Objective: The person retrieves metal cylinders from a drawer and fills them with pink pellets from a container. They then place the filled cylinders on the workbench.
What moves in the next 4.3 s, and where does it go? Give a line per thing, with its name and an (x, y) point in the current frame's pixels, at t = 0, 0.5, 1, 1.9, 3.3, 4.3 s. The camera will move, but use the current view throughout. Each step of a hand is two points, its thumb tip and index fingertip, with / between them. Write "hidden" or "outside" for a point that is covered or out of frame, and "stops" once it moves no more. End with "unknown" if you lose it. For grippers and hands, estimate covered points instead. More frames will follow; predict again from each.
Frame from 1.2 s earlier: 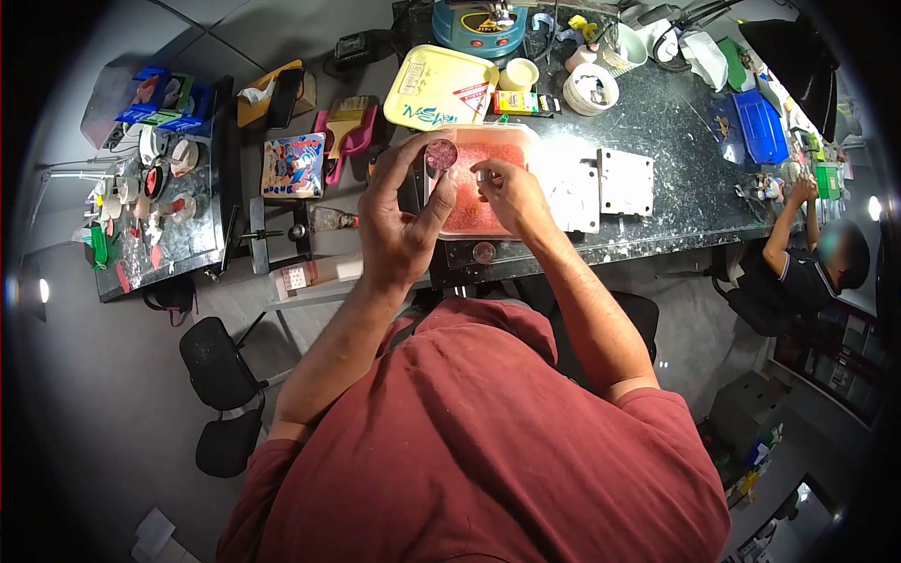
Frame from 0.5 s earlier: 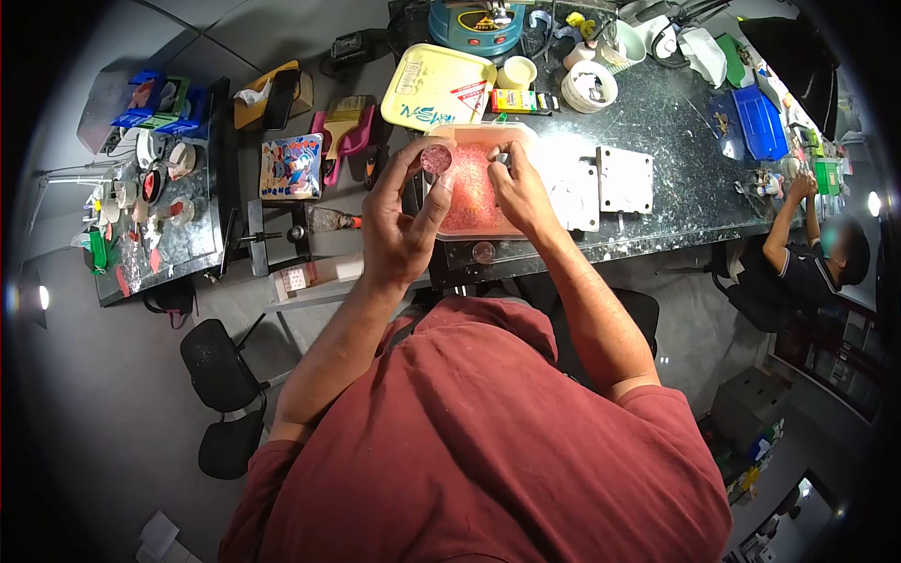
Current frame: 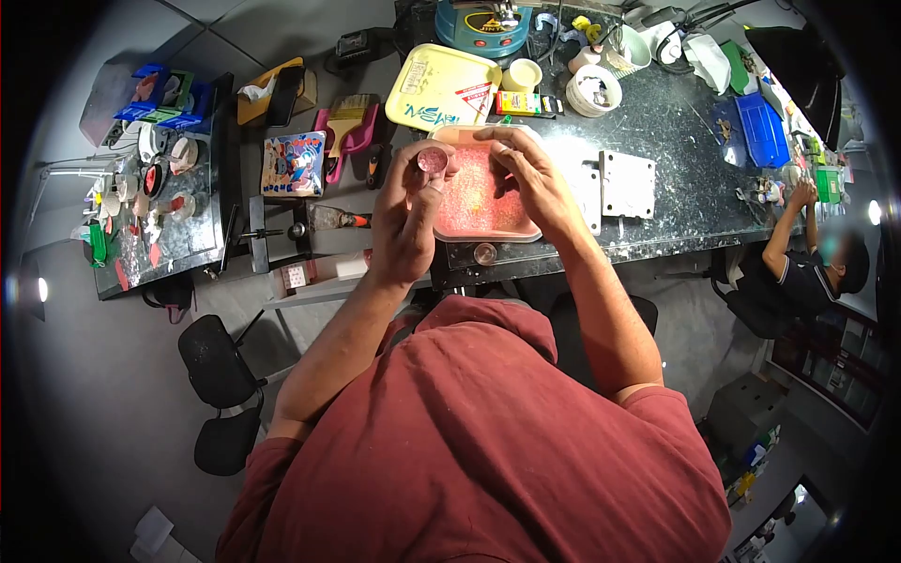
metal cylinder: (431, 163) (446, 176) (449, 220) (450, 223) (420, 201) (375, 233)
small metal cap: (500, 159) (465, 170) (467, 201) (456, 216) (428, 187) hidden
left hand: (437, 180)/(449, 153) (443, 192)/(458, 163) (461, 231)/(470, 196) (460, 228)/(458, 210) (443, 206)/(442, 191) (374, 225)/(383, 241)
right hand: (498, 146)/(481, 144) (467, 188)/(464, 153) (474, 220)/(474, 196) (475, 216)/(454, 219) (495, 197)/(463, 191) (459, 174)/(475, 160)

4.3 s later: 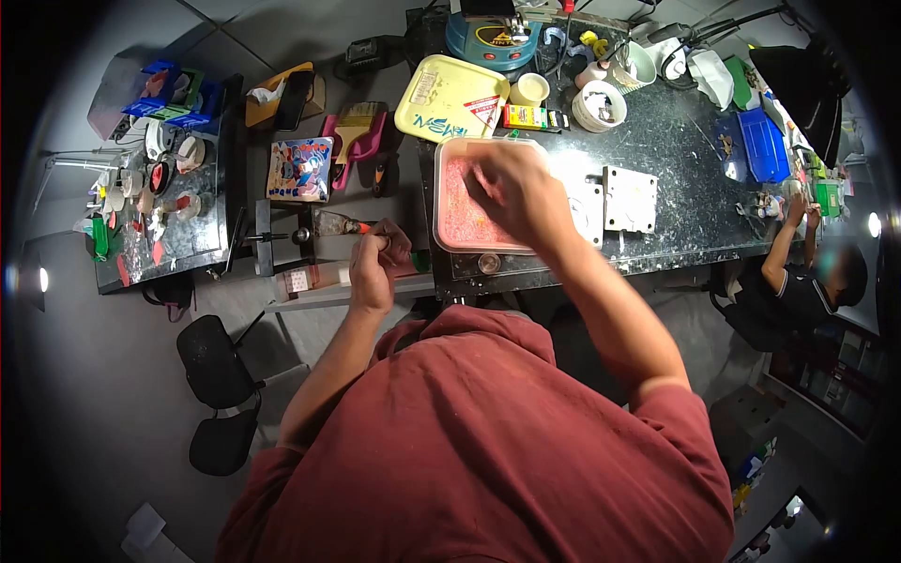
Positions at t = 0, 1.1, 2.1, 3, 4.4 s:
metal cylinder: (383, 242) hidden (419, 244) (345, 247) (291, 276)
metal cylinder: (489, 263) (489, 263) (489, 263) (454, 276) (503, 202)
plastic container of pink pellets: (489, 197) (489, 197) (489, 203) (381, 215) (393, 183)
yellow plastic lid: (452, 101) (415, 90) (488, 200) (377, 206) (392, 179)
left hand: (383, 234)/(391, 251) (390, 219)/(410, 226) (447, 236)/(438, 246) (363, 239)/(365, 237) (291, 269)/(303, 271)
right hand: (467, 187)/(483, 174) (424, 33)/(409, 14) (458, 155)/(456, 134) (447, 272)/(446, 266) (492, 211)/(504, 187)

